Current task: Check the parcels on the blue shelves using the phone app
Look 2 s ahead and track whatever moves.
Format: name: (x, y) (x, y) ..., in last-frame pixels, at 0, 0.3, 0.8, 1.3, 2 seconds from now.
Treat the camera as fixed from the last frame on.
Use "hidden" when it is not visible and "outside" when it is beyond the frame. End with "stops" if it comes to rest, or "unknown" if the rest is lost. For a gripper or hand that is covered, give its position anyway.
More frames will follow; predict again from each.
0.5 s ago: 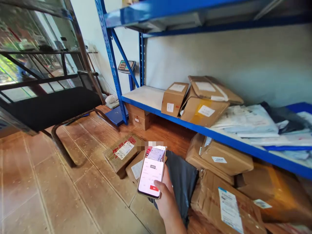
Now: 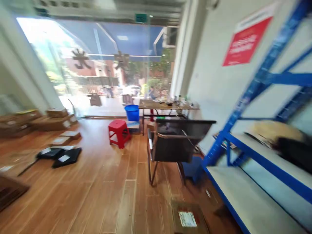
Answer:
smartphone with lit screen: outside outside (24, 181) (48, 151) (54, 146)

